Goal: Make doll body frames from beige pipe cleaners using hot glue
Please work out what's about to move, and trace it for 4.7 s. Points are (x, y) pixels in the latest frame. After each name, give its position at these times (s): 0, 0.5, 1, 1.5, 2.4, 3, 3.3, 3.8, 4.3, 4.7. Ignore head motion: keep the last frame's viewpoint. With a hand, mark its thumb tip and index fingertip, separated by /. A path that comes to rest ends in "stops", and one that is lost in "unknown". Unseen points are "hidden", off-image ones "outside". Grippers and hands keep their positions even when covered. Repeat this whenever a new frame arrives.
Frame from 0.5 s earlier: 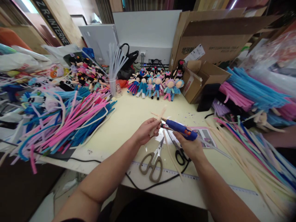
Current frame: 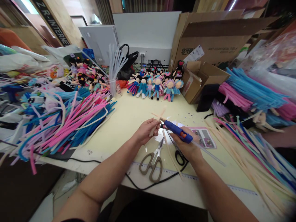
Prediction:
blue hot glue gun: (178, 131) (177, 131) (177, 131) (177, 131) (177, 131) (181, 129) (199, 131) (208, 139) stops
single beige pipe cleaner: (172, 158) (172, 158) (172, 158) (172, 158) (172, 158) (172, 158) (172, 158) (172, 158) (174, 159) (178, 139)
left hand: (160, 120)/(160, 124) (159, 120)/(159, 123) (160, 120)/(159, 124) (160, 120)/(160, 123) (159, 120)/(161, 124) (158, 119)/(159, 123) (157, 120)/(158, 121) (156, 119)/(157, 121) stops
right hand: (172, 133)/(176, 135) (172, 133)/(175, 134) (172, 133)/(175, 135) (171, 133)/(176, 135) (172, 133)/(176, 135) (174, 130)/(181, 135) (193, 132)/(195, 134) (207, 149)/(214, 156) (168, 141)/(169, 142) (178, 128)/(178, 128)

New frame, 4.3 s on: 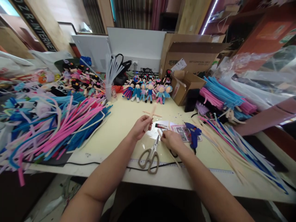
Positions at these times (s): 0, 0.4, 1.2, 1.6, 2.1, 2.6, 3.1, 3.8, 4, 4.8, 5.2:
beige pipe cleaner doll frame: (151, 117) (151, 118) (158, 123) (159, 123) (160, 122) (160, 123) (158, 125) stops
single beige pipe cleaner: (169, 151) (171, 132) (168, 129) (169, 129) (164, 123) (165, 124) (163, 123) hidden hidden hidden hidden
left hand: (153, 118)/(150, 121) (154, 119)/(152, 121) (160, 124)/(156, 124) (161, 125)/(157, 124) (161, 126)/(159, 122) (160, 125)/(158, 123) (159, 125)/(157, 124) stops
right hand: (163, 138)/(163, 139) (170, 124)/(171, 125) (165, 125)/(168, 129) (165, 124)/(169, 129) (165, 124)/(169, 129) (165, 126)/(169, 130) (165, 127)/(169, 131) (165, 127)/(169, 131) stops

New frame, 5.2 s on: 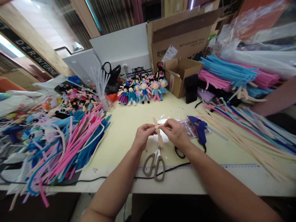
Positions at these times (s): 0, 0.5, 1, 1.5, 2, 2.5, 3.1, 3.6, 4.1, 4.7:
beige pipe cleaner doll frame: (158, 128) (157, 128) (158, 130) (158, 134) (157, 136) (158, 136) (157, 128) stops
left hand: (156, 128)/(156, 128) (154, 127)/(154, 126) (156, 130)/(156, 129) (156, 134)/(155, 133) (156, 135)/(155, 130) (158, 134)/(156, 132) (161, 132)/(158, 128) stops
right hand: (161, 126)/(166, 130) (160, 125)/(161, 127) (159, 128)/(161, 128) (157, 132)/(162, 133) (158, 135)/(157, 133) (159, 134)/(158, 134) (159, 128)/(159, 125) (162, 128)/(161, 129) stops

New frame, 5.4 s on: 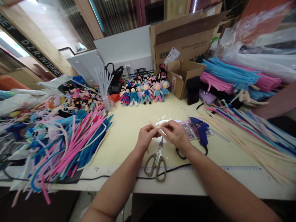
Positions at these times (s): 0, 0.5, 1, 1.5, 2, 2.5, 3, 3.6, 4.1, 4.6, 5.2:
beige pipe cleaner doll frame: (158, 128) (160, 130) (161, 132) (161, 133) (159, 127) (158, 127) (158, 128) (159, 128) (159, 129) (159, 129) (163, 123)
left hand: (159, 128)/(158, 130) (160, 130)/(160, 133) (160, 131)/(161, 129) (161, 132)/(162, 130) (157, 128)/(158, 129) (159, 130)/(158, 130) (158, 130)/(156, 131) (157, 132)/(158, 130) (158, 133)/(156, 128) (157, 132)/(155, 125) (155, 127)/(155, 124)
right hand: (162, 129)/(163, 129) (162, 129)/(165, 129) (162, 129)/(165, 129) (161, 131)/(162, 132) (163, 128)/(161, 129) (162, 129)/(160, 129) (163, 130)/(162, 129) (162, 129)/(164, 129) (162, 131)/(162, 132) (162, 131)/(161, 130) (167, 124)/(166, 124)

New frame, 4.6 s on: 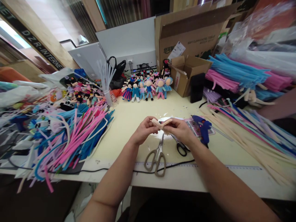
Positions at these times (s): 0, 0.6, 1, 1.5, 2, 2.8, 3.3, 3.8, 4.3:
beige pipe cleaner doll frame: (161, 126) (165, 119) (158, 123) (159, 124) (161, 126) (161, 128) (162, 129) (163, 127) (162, 124)
single beige pipe cleaner: (176, 138) (176, 137) hidden hidden hidden hidden (171, 137) stops
left hand: (159, 128)/(156, 121) (157, 123)/(156, 121) (158, 122)/(157, 122) (158, 123)/(156, 122) (160, 126)/(159, 125) (164, 131)/(159, 128) (163, 132)/(159, 128) (161, 128)/(158, 125) (159, 124)/(156, 125)
right hand: (163, 127)/(162, 127) (169, 121)/(168, 120) (162, 126)/(159, 126) (163, 128)/(161, 124) (164, 126)/(164, 124) (163, 129)/(164, 126) (164, 128)/(166, 126) (164, 125)/(165, 126) (162, 125)/(163, 125)

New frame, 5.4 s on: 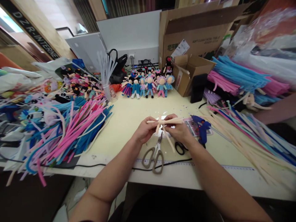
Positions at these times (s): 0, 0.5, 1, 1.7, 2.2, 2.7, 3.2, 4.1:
single beige pipe cleaner: (169, 139) (167, 137) (165, 138) (165, 131) (166, 120) (168, 119) (169, 119) (154, 119)
right hand: (161, 127)/(164, 122) (166, 124)/(174, 108) (163, 124)/(162, 121) (163, 124)/(162, 122) (163, 124)/(163, 124) (162, 125)/(162, 125) (162, 127)/(162, 130) (163, 125)/(161, 123)

